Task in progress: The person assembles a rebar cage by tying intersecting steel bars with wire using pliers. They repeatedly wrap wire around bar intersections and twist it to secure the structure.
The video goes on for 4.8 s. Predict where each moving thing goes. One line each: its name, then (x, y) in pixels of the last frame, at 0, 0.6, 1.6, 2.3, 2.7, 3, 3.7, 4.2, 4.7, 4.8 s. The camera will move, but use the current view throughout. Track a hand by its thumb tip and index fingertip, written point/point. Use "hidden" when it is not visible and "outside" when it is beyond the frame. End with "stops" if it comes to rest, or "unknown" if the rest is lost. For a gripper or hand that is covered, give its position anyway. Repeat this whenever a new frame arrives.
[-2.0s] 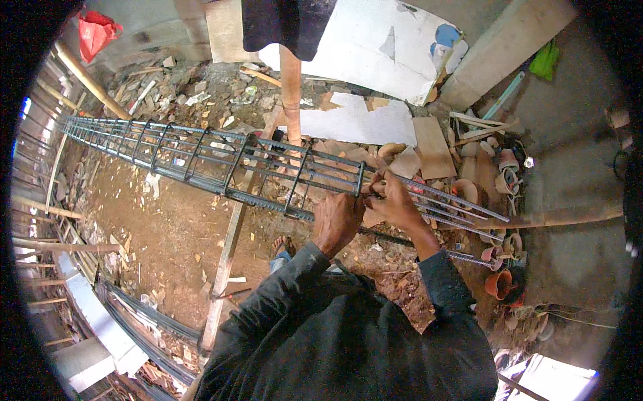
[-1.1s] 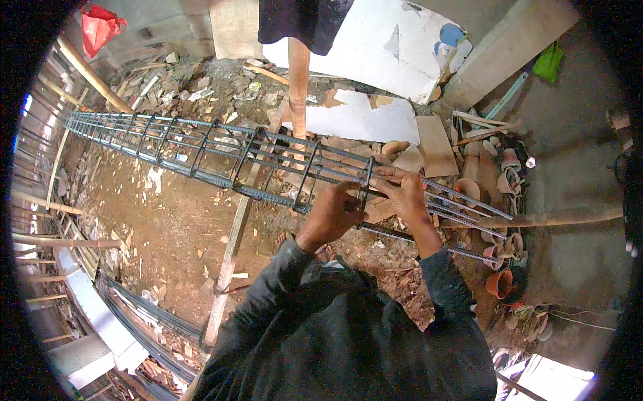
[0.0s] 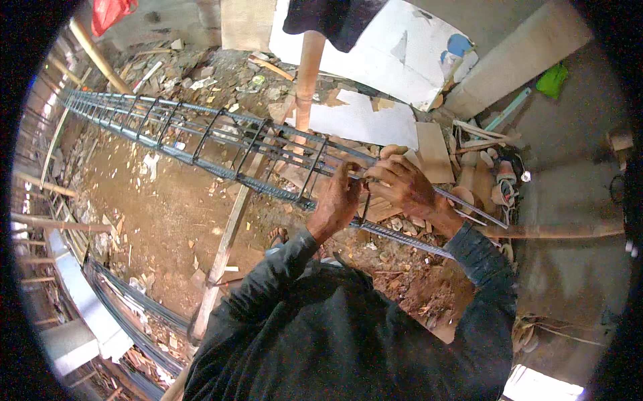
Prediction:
pliers with black and orange handles: (222, 283) (222, 283) (218, 280) (267, 253) (353, 232) (422, 210) (426, 179) (414, 179) (426, 190) (424, 191)
left hand: (360, 182)/(358, 168) (320, 223)/(314, 203) (221, 280)/(217, 280) (269, 275)/(277, 242) (310, 242)/(295, 220) (279, 169)/(271, 162) (315, 166)/(304, 164) stops
right hand: (379, 196)/(368, 184) (385, 181)/(396, 177) (391, 185)/(397, 172) (277, 286)/(268, 233) (336, 247)/(345, 219) (418, 229)/(421, 198) (439, 191)/(417, 170) (428, 188)/(409, 170) (427, 201)/(436, 193) (418, 201)/(432, 203)

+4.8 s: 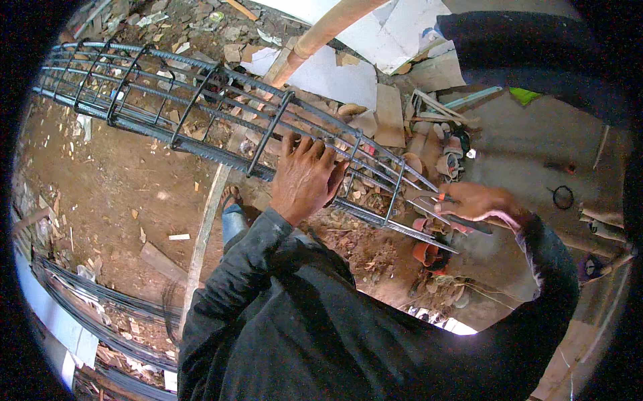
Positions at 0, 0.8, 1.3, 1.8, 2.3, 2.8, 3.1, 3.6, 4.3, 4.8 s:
right hand: (436, 213)/(442, 212) (451, 215)/(447, 189) (442, 217)/(447, 212) (452, 217)/(454, 180) (458, 219)/(450, 194) (446, 227)/(440, 204) (441, 216)/(446, 211) (452, 240)/(444, 204) (454, 218)/(455, 183) (462, 212)/(456, 188)

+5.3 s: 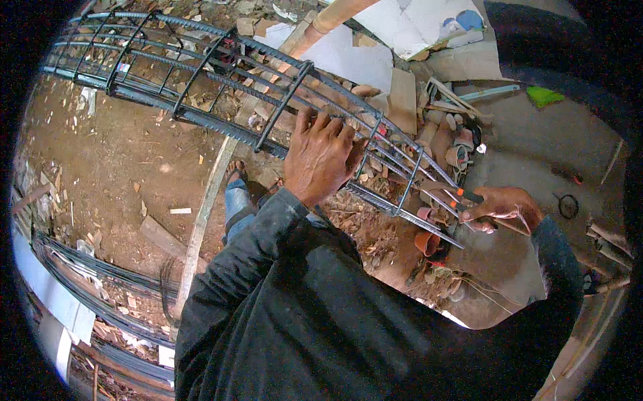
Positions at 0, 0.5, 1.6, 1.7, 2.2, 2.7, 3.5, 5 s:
pliers with black and orange handles: (456, 198) (454, 203) (458, 188) (457, 191) (462, 187) (469, 174) (470, 165) (439, 208)
left hand: (364, 144)/(343, 138) (363, 140)/(344, 135) (365, 133)/(342, 130) (364, 133)/(343, 128) (478, 206)/(507, 198) (476, 176)/(497, 142) (472, 170)/(489, 137) (387, 182)/(409, 152)
right hand: (463, 219)/(467, 225) (467, 238)/(454, 207) (464, 203)/(461, 190) (462, 204)/(458, 189) (478, 217)/(469, 179) (481, 181)/(488, 163) (485, 163)/(484, 156) (440, 229)/(435, 207)

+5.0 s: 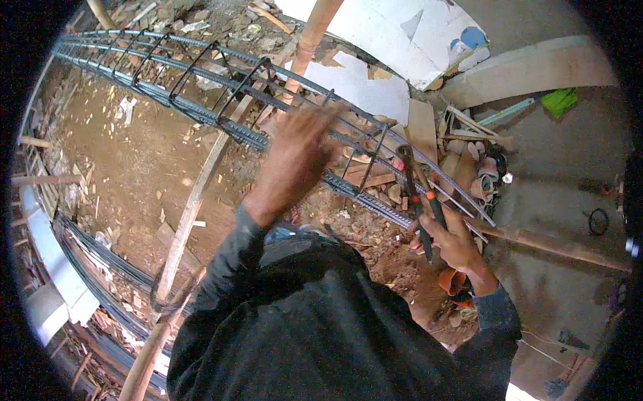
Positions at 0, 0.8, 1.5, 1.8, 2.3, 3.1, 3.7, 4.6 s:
pliers with black and orange handles: (422, 197) (405, 204) (391, 195) (288, 181) hidden hidden hidden hidden
long strand of thin tie wire: hidden hidden (152, 318) (164, 325) (144, 333) (120, 349) (148, 305) (155, 315)
left hand: (335, 150)/(345, 110) (163, 252)/(155, 247) (150, 312)/(147, 314) (168, 320)/(170, 327) (136, 332)/(142, 326) (120, 351)/(122, 344) (170, 295)/(165, 292) (172, 301)/(167, 302)
right hand: (424, 220)/(419, 199) (399, 209)/(421, 189) (402, 183)/(437, 163) (316, 168)/(334, 141) (245, 164)/(249, 147) (200, 189)/(194, 171) (133, 310)/(143, 306) (85, 214)/(90, 223)

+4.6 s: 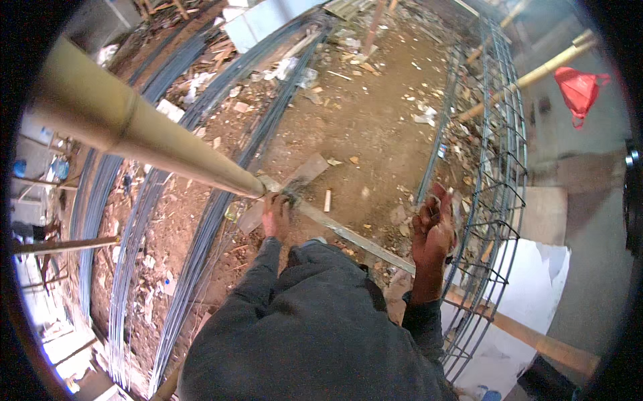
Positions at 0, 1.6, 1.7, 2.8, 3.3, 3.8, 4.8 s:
long strand of thin tie wire: (291, 205) (423, 227) (426, 220) (408, 191) (409, 192) (408, 183) (461, 265)
left hand: (285, 204)/(284, 197) (448, 213)/(437, 235) (450, 209)/(438, 231) (403, 108)/(404, 124) (428, 132)/(432, 145) (425, 122)/(429, 135) (462, 243)/(452, 256)
right hand: (448, 197)/(431, 189) (405, 264)/(410, 254) (404, 264)/(409, 254) (397, 302)/(393, 297) (379, 306)/(380, 302) (371, 311)/(373, 306) (455, 292)/(458, 284)

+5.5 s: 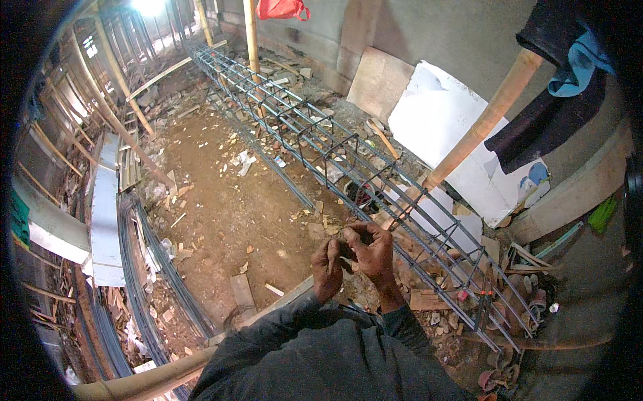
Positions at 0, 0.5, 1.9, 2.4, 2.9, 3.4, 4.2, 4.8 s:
long strand of thin tie wire: (340, 235) (330, 244) (248, 260) (290, 246) (335, 258) (339, 278) (361, 323) (359, 317)
left hand: (332, 241)/(346, 246) (321, 232)/(338, 230) (131, 210)/(124, 214) (229, 221)/(232, 219) (334, 250)/(337, 259) (343, 272)/(343, 278) (365, 328)/(356, 326) (361, 319)/(355, 319)
right hand: (348, 231)/(346, 230) (335, 253)/(336, 250) (345, 289)/(344, 285) (313, 291)/(316, 286) (306, 303)/(308, 296) (303, 320)/(302, 313) (369, 322)/(366, 320) (360, 326)/(362, 318)

